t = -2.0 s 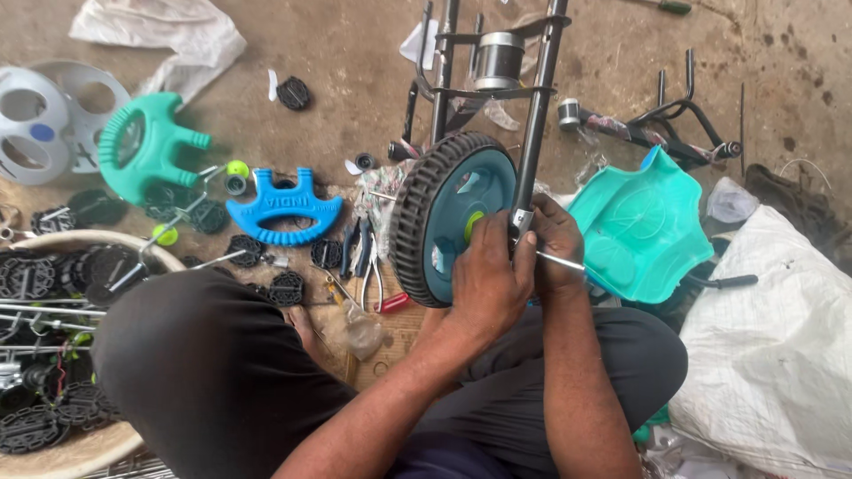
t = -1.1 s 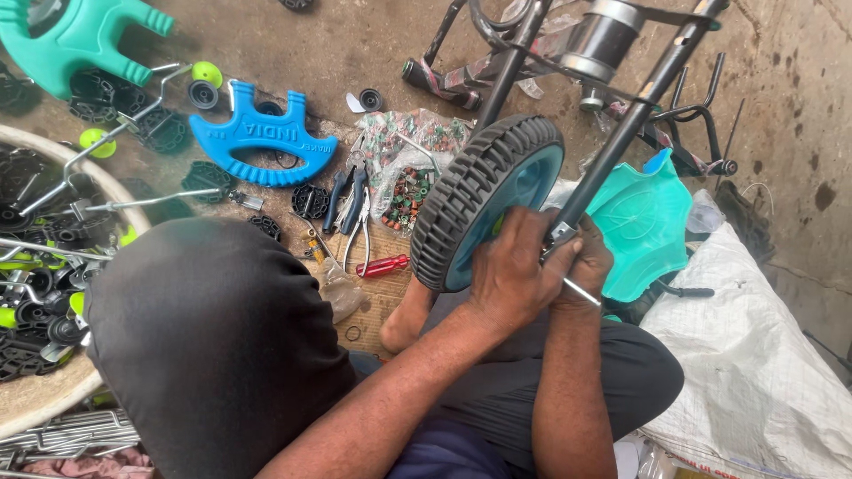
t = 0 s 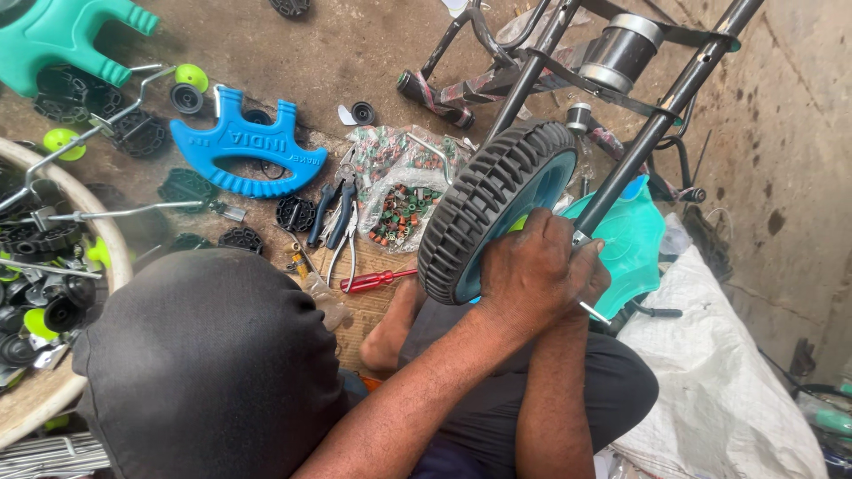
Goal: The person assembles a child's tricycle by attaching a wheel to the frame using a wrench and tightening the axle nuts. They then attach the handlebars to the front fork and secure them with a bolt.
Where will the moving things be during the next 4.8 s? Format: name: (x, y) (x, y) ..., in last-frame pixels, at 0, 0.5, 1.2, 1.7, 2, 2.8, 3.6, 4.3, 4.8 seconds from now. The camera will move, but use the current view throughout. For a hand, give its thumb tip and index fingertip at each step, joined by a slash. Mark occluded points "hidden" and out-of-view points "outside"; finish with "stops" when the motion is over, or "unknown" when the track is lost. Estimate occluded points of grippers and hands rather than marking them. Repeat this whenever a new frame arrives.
teal wheel with black tire and crank axle: (497, 209) (496, 214) (492, 212) (486, 205) (472, 195) (467, 176) (465, 170) stops
black metal tricycle fork: (619, 93) (614, 98) (599, 102) (602, 100) (606, 113) (580, 95) (587, 93) (588, 103) (595, 102)
left hand: (598, 249)/(564, 241) (603, 254)/(566, 240) (589, 259)/(557, 243) (575, 249)/(540, 238) (542, 231)/(517, 223) (539, 214)/(511, 208) (536, 213)/(515, 200) (532, 214)/(513, 198) (537, 219)/(515, 202)
right hand: (556, 241)/(556, 230) (545, 234)/(552, 226) (580, 233)/(559, 222) (600, 128)/(585, 145) (572, 156)/(551, 163) (529, 209)/(522, 194) (539, 213)/(521, 205) (533, 218)/(520, 192) (554, 210)/(532, 200)

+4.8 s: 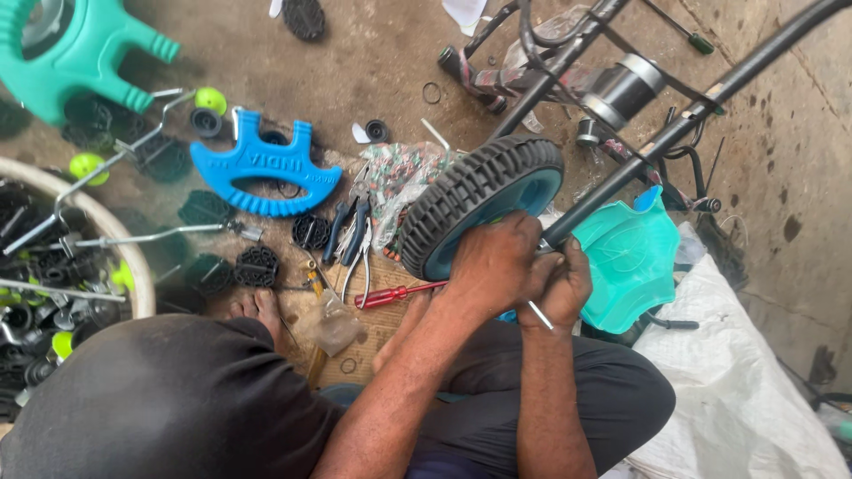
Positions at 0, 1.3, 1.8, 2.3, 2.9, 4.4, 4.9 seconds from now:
right hand: (573, 245)/(549, 233) (570, 260)/(558, 265) (569, 262)/(558, 257) (555, 254)/(543, 244) (568, 252)/(553, 242) (568, 249)/(543, 237) (571, 246)/(545, 235)

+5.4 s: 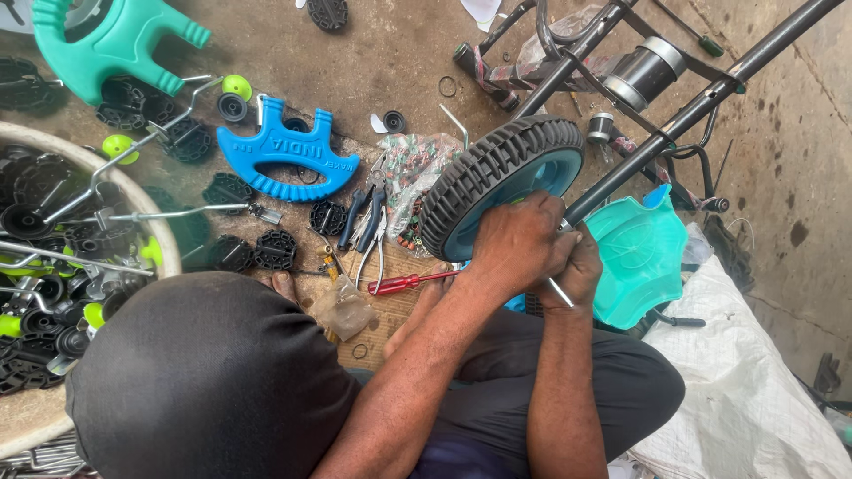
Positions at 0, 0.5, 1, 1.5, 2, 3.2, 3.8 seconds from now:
teal wheel with black tire and crank axle: (502, 185) (504, 186) (502, 185) (504, 185) (507, 183) (516, 194) (522, 191)
left hand: (574, 237)/(553, 223) (575, 242)/(555, 222) (574, 239)/(553, 222) (575, 241)/(561, 214) (579, 239)/(561, 214) (588, 248)/(565, 226) (591, 248)/(576, 222)
right hand: (575, 228)/(552, 210) (573, 231)/(551, 218) (583, 228)/(572, 197) (583, 221)/(577, 187) (580, 215)/(571, 189) (579, 217)/(560, 199) (581, 218)/(561, 203)

